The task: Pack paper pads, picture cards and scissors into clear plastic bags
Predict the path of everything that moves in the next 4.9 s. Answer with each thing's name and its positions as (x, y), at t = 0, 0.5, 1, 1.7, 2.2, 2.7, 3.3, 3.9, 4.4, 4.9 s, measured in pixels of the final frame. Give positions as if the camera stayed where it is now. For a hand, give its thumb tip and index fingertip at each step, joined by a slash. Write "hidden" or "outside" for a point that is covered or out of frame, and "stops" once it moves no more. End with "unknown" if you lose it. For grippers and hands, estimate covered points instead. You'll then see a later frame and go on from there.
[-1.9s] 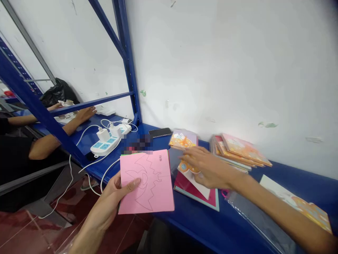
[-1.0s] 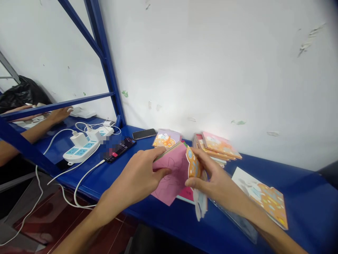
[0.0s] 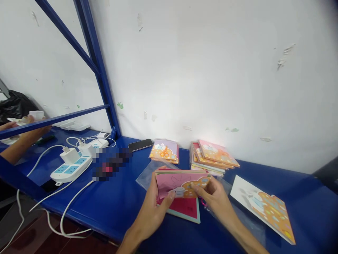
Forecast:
light pink paper pad: (177, 183) (193, 180) (122, 196) (111, 208) (107, 209) (110, 207) (108, 206) (133, 229) (142, 196) (149, 191)
rabbit picture card: (191, 188) (202, 185) (134, 198) (125, 208) (123, 209) (125, 207) (122, 206) (153, 238) (153, 204) (161, 197)
clear plastic bag: (151, 174) (151, 174) (164, 182) (171, 172) (170, 181) (168, 190) (171, 181) (198, 241) (194, 236) (192, 232)
left hand: (173, 186)/(167, 167) (188, 188)/(185, 174) (131, 197)/(122, 179) (119, 207)/(107, 188) (116, 213)/(105, 191) (118, 209)/(108, 190) (115, 209)/(106, 190) (139, 230)/(127, 203) (151, 194)/(140, 180) (157, 189)/(145, 177)
right hand: (194, 182)/(193, 177) (199, 180)/(200, 176) (181, 176)/(186, 195) (186, 162)/(191, 167) (190, 192)/(186, 188) (176, 221)/(173, 193) (198, 186)/(197, 173) (183, 188)/(194, 202) stops

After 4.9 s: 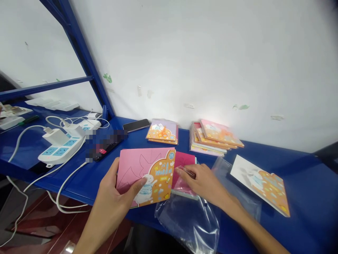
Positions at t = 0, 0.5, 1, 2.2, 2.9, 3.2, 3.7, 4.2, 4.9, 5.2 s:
light pink paper pad: (143, 174) (143, 178) (141, 192) (145, 199) (146, 199) (147, 199) (148, 200) (149, 201) (149, 198) (150, 197)
rabbit picture card: (155, 181) (154, 186) (153, 202) (157, 210) (157, 211) (157, 212) (158, 211) (158, 214) (160, 209) (160, 207)
clear plastic bag: (189, 215) (192, 218) (192, 224) (196, 223) (196, 223) (197, 221) (199, 220) (199, 222) (198, 217) (198, 216)
left hand: (151, 173)/(138, 160) (150, 178)/(140, 161) (145, 189)/(139, 168) (152, 188)/(145, 173) (149, 185)/(145, 173) (148, 186)/(145, 173) (154, 193)/(147, 172) (151, 192)/(147, 172) (148, 184)/(145, 170) (151, 184)/(146, 170)
right hand: (178, 169)/(192, 181) (182, 175)/(174, 171) (180, 176)/(176, 171) (174, 186)/(172, 177) (175, 186)/(173, 179) (175, 186)/(173, 180) (176, 186)/(177, 182) (176, 183)/(178, 185) (176, 186)/(173, 173) (177, 186)/(175, 176)

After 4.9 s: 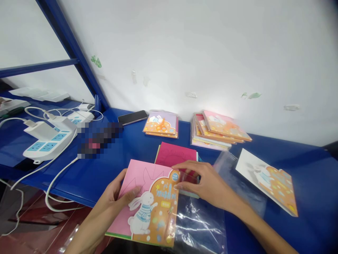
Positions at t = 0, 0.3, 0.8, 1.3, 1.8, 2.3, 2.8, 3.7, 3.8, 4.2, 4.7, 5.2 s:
light pink paper pad: (145, 199) (146, 197) (147, 196) (147, 196) (152, 191) (153, 184) (156, 191) (162, 192) (164, 180) (189, 136) (183, 152) (182, 156)
rabbit picture card: (157, 210) (157, 209) (158, 208) (160, 207) (164, 202) (164, 194) (168, 205) (177, 210) (177, 198) (185, 154) (185, 169) (182, 170)
clear plastic bag: (199, 221) (199, 218) (198, 216) (202, 216) (214, 223) (207, 224) (208, 227) (207, 236) (204, 227) (187, 177) (186, 180) (184, 172)
left hand: (144, 185)/(141, 167) (146, 185)/(142, 167) (147, 189)/(142, 167) (147, 183)/(143, 163) (153, 184)/(148, 157) (155, 186)/(154, 160) (159, 189)/(159, 162) (162, 176)/(165, 155) (143, 155)/(155, 144) (183, 170)/(157, 139) (168, 155)/(151, 121) (145, 145)/(151, 136)
right hand: (175, 185)/(171, 171) (176, 184)/(174, 174) (176, 182)/(175, 176) (184, 172)/(183, 161) (189, 171)/(188, 165) (187, 169)/(184, 160) (189, 166)/(185, 160) (189, 180)/(183, 177) (194, 170)/(186, 165) (217, 153)/(212, 141) (220, 154)/(214, 143) (211, 162)/(207, 143)

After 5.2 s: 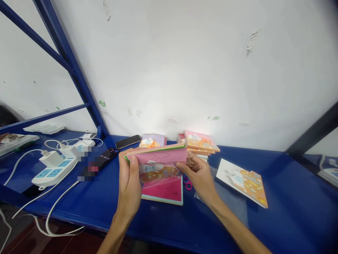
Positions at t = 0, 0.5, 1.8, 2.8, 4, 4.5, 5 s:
light pink paper pad: (158, 162) (166, 165) (163, 170) (161, 172) (166, 170) (165, 170) (166, 177)
rabbit picture card: (158, 171) (164, 173) (161, 177) (161, 178) (165, 177) (162, 176) (165, 188)
clear plastic bag: (160, 173) (166, 172) (163, 167) (160, 169) (166, 170) (165, 170) (166, 180)
left hand: (134, 156)/(139, 151) (147, 157)/(150, 151) (153, 165)/(150, 154) (157, 167)/(156, 156) (159, 164)/(157, 159) (156, 162)/(157, 159) (151, 162)/(152, 159)
right hand: (177, 165)/(177, 154) (178, 164)/(179, 155) (173, 150)/(173, 151) (155, 152)/(159, 154) (186, 163)/(184, 164) (188, 165)/(185, 165) (187, 166)/(183, 164)

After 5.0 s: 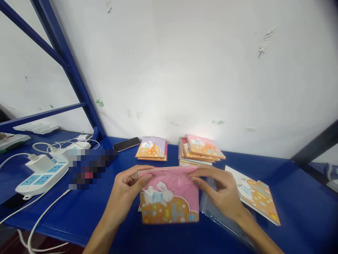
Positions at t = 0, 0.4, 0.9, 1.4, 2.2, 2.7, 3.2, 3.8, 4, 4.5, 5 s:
light pink paper pad: (170, 192) (186, 175) (202, 143) stops
rabbit picture card: (168, 205) (185, 187) (200, 147) (203, 148) stops
clear plastic bag: (170, 195) (187, 178) (203, 144) stops
magenta paper pad: (140, 206) (140, 206) (140, 206) (140, 206) (167, 197) (165, 210) (172, 215) (156, 201) (165, 214) outside (194, 205)
clear plastic bag: (219, 215) (219, 215) (219, 215) (219, 215) (219, 215) (219, 215) (219, 215) (224, 204) (231, 234) (212, 213) outside
left hand: (152, 173)/(153, 168) (170, 150)/(172, 152) (189, 132)/(185, 129) (162, 195)/(154, 181) (157, 176)/(160, 180) (147, 203)/(147, 183) (158, 214)/(155, 204) (155, 204)/(150, 197) (160, 210)/(155, 202) outside/(214, 243) (187, 201)/(180, 196)
right hand: (194, 178)/(189, 176) (204, 168)/(198, 154) (213, 141)/(212, 141) (185, 198)/(192, 207) (184, 205)/(189, 213) (181, 212)/(190, 175) (182, 216)/(191, 188) (234, 243)/(223, 219) outside outside/(244, 243) outside

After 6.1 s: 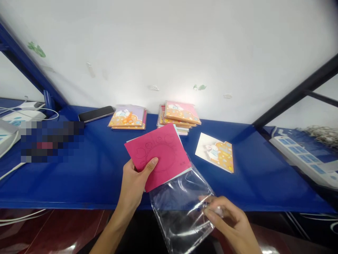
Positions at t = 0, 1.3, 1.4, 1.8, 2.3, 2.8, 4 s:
magenta paper pad: (158, 157) (160, 163) (161, 164) (161, 163) (161, 161) (165, 164) (196, 150)
clear plastic bag: (182, 210) (173, 222) (172, 223) (171, 224) (173, 226) (175, 229) (174, 203)
left hand: (156, 158)/(149, 148) (156, 161)/(157, 154) (157, 162)/(157, 155) (157, 163)/(155, 154) (157, 161)/(156, 152) (161, 163)/(159, 154) (157, 160)/(162, 160)

